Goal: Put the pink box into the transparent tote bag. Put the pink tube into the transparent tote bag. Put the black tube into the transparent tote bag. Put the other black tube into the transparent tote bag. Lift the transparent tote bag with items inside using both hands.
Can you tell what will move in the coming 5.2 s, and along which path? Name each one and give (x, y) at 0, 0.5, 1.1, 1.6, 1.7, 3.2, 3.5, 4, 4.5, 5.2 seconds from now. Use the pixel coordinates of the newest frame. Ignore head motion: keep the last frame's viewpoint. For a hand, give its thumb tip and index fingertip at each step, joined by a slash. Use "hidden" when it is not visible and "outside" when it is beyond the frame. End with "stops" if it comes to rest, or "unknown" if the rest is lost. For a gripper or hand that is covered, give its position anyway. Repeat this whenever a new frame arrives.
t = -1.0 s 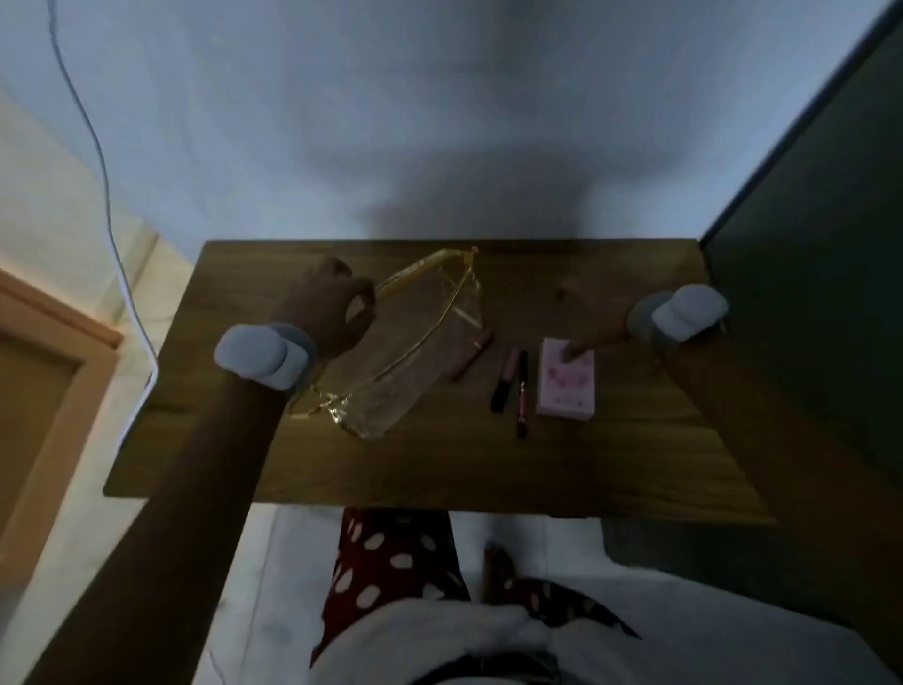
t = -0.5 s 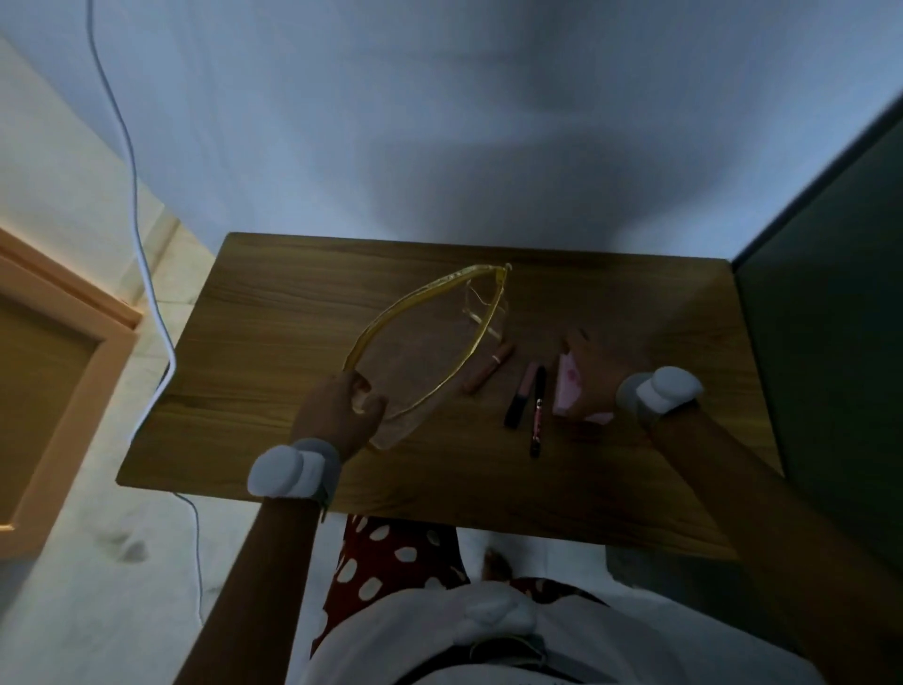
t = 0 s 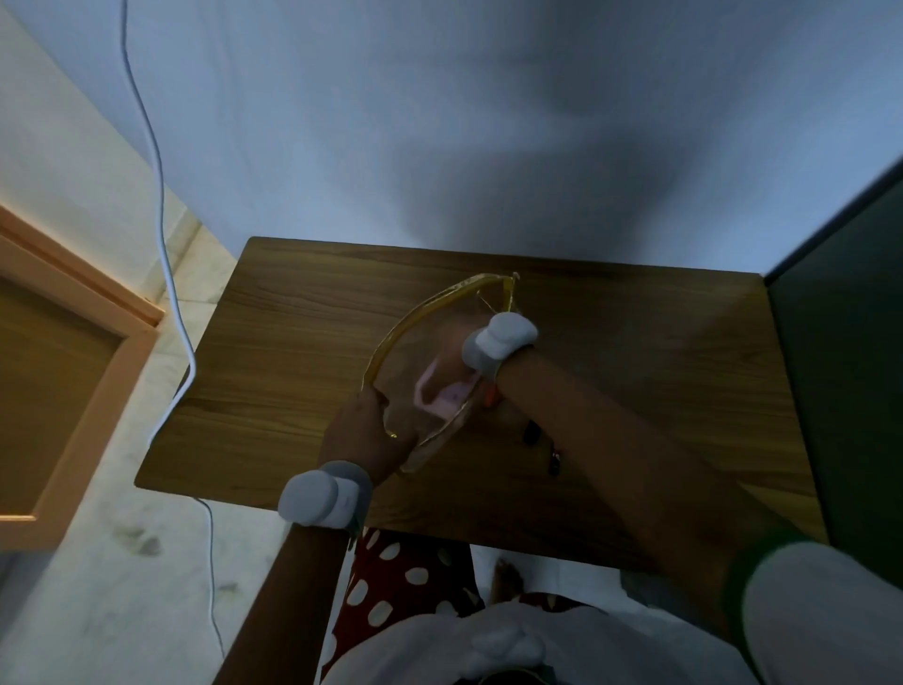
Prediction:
transparent tote bag with gold trim: (435, 360) (436, 353) (438, 358) (437, 345) (431, 352) (427, 358) (434, 362) (429, 368) (429, 363) (529, 295)
pink box: (443, 391) (458, 350) (458, 350) (458, 350) (458, 350) (458, 350) (458, 350) (458, 350) (458, 350) (574, 287)
pink lipstick tube: (511, 385) (511, 385) (508, 232) (422, 382) (413, 396) (413, 396) (413, 396) (413, 396) (413, 396) hidden
black and mauve tube: (532, 428) (532, 428) (532, 428) (532, 428) (532, 428) (532, 428) (532, 428) (532, 428) (507, 383) (470, 318)
slim black and pink tube: (555, 452) (555, 452) (555, 452) (555, 452) (555, 452) (555, 452) (555, 452) (449, 298) (419, 396) (495, 310)
left hand: (415, 427)/(387, 400) (438, 424)/(402, 397) (442, 427)/(404, 393) (438, 416)/(406, 387) (439, 421)/(398, 382) (434, 428)/(389, 383) (435, 433)/(391, 387) (431, 436)/(389, 390) (444, 422)/(392, 383) (463, 276)/(464, 277)
right hand: (418, 386)/(441, 362) (517, 294)/(537, 296) (501, 207)/(526, 196) (416, 369)/(422, 369) (433, 321)/(438, 327) (446, 311)/(452, 316) (534, 367)/(568, 347) (463, 207)/(475, 149) (413, 336)/(432, 331) (598, 267)/(599, 250)

